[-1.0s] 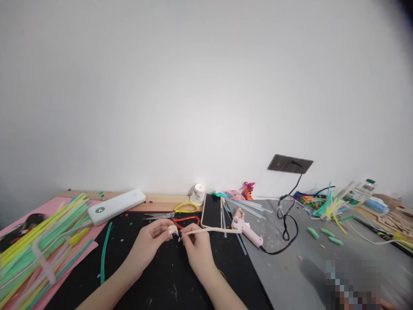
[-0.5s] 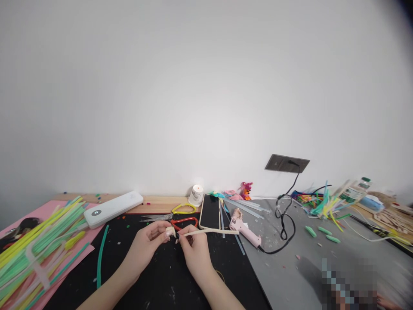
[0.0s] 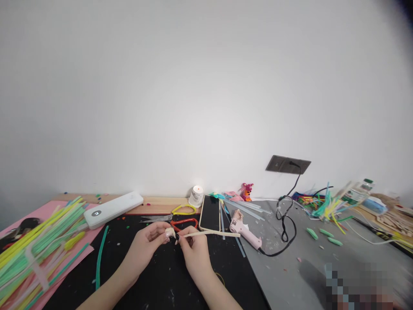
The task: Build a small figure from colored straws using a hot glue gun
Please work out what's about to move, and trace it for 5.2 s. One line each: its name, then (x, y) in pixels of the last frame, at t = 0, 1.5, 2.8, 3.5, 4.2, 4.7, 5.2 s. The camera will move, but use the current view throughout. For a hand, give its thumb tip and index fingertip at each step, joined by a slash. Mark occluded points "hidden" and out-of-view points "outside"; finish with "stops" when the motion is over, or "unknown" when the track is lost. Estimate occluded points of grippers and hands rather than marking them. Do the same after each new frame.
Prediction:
cream pipe cleaner with coiled end: (196, 233) (196, 234) (199, 219) (196, 222) (176, 211) stops
pink hot glue gun: (244, 230) (244, 230) (244, 230) (244, 230) (239, 225) (241, 203) (205, 230)
left hand: (172, 232)/(171, 229) (175, 232)/(174, 231) (176, 234)/(174, 232) (181, 246)/(180, 247) (172, 228)/(171, 226) (173, 228)/(172, 228) (173, 231)/(173, 228)
right hand: (181, 236)/(177, 240) (179, 238)/(174, 244) (186, 226)/(186, 234) (188, 223)/(189, 233) (247, 236)/(244, 225) (233, 212)/(232, 211) (198, 238)/(201, 241)

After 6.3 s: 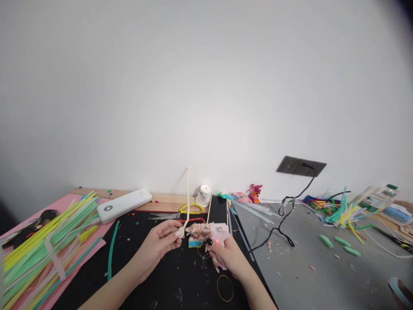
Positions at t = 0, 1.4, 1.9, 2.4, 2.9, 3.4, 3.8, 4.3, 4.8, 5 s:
cream pipe cleaner with coiled end: (188, 210) (188, 210) (190, 211) (190, 213) (192, 217) (192, 217) (194, 217) (199, 224) (211, 232) (210, 233)
pink hot glue gun: (214, 232) (214, 232) (215, 231) (217, 229) (229, 220) (244, 228) (247, 227) (251, 231) stops
left hand: (183, 231)/(182, 227) (181, 229)/(182, 226) (183, 232)/(183, 229) (183, 233)/(184, 229) (184, 235)/(184, 231) (183, 234)/(183, 230) (183, 233)/(184, 231) (190, 241)/(189, 242) (191, 262)/(192, 262) (190, 265)/(191, 265)
right hand: (206, 240)/(211, 244) (206, 241)/(212, 247) (206, 240)/(213, 249) (209, 235)/(213, 243) (225, 224)/(223, 220) (250, 234)/(247, 225) (254, 233)/(251, 222) (226, 223)/(223, 214) (204, 230)/(206, 238) (202, 234)/(205, 241)

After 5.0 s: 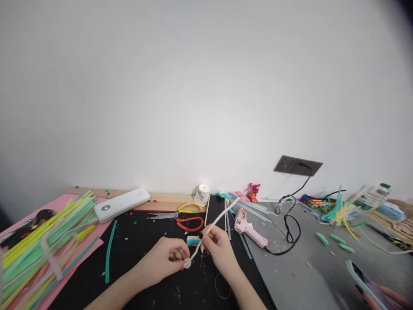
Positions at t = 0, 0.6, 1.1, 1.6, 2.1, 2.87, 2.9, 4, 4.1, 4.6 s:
cream pipe cleaner with coiled end: (208, 232) (214, 231) (208, 239) (206, 244) (203, 248) (197, 255) stops
left hand: (188, 263)/(189, 263) (186, 243)/(183, 240) (182, 232)/(179, 229) (180, 228)/(177, 226) stops
right hand: (199, 232)/(203, 240) (205, 228)/(208, 238) (200, 236)/(202, 246) (195, 240)/(196, 251) (191, 245)/(189, 252) (187, 250)/(178, 252) (187, 250)/(178, 252) (185, 251)/(175, 249) stops

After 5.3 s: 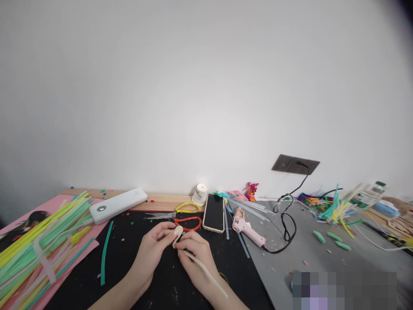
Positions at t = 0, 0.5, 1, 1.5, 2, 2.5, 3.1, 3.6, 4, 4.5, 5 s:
cream pipe cleaner with coiled end: (191, 257) (190, 256) (190, 256) (191, 256) (191, 256) (191, 256) (191, 255) (201, 245) (207, 228) stops
left hand: (180, 230)/(176, 226) (180, 230)/(176, 226) (181, 230)/(177, 227) (180, 229)/(176, 225) (181, 229)/(177, 226) (180, 229)/(176, 225) (180, 230)/(177, 226) (176, 226)/(174, 221) (178, 225)/(176, 219) (175, 221)/(174, 217) (174, 226)/(175, 216)
right hand: (181, 250)/(169, 250) (180, 249)/(169, 249) (181, 250)/(168, 249) (181, 249)/(169, 248) (181, 249)/(169, 247) (181, 250)/(169, 247) (180, 251)/(168, 248) (189, 240)/(182, 240) (197, 230)/(196, 230) (200, 229)/(198, 230) (201, 229)/(198, 230)

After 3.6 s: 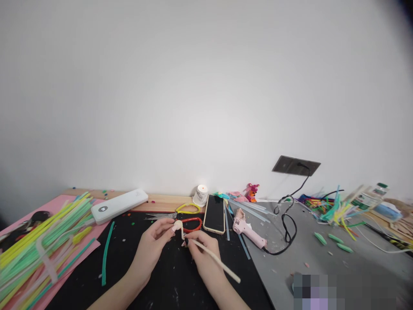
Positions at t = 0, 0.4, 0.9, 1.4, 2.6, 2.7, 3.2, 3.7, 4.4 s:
cream pipe cleaner with coiled end: (201, 246) (208, 229) (208, 229) (207, 229) (204, 232) (203, 233) (204, 235) (201, 238) (201, 238)
left hand: (177, 226)/(175, 222) (179, 226)/(177, 220) (176, 222)/(174, 217) (175, 226)/(176, 216) (178, 232)/(178, 229) (179, 234)/(177, 233) (177, 234)/(175, 227) (177, 232)/(179, 228) (178, 231)/(179, 229)
right hand: (190, 241)/(183, 240) (198, 231)/(197, 231) (201, 230)/(199, 231) (201, 229)/(199, 231) (196, 234)/(193, 237) (196, 236)/(193, 237) (196, 238)/(192, 239) (195, 241)/(191, 242) (192, 241)/(190, 244)

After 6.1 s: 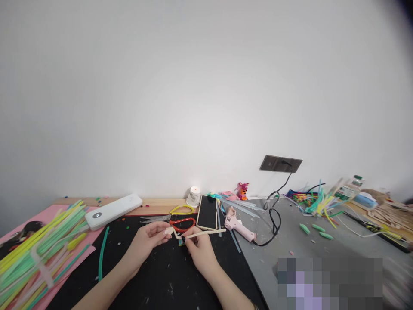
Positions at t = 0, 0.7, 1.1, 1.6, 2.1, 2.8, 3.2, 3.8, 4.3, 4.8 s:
cream pipe cleaner with coiled end: (192, 235) (192, 240) (191, 240) (191, 241) stops
right hand: (185, 238)/(182, 240) (186, 241)/(180, 242) (185, 241)/(179, 242) (185, 242)/(178, 242) (184, 242)/(178, 243) (185, 242)/(178, 242) (184, 242)/(178, 242) (183, 242)/(177, 243) stops

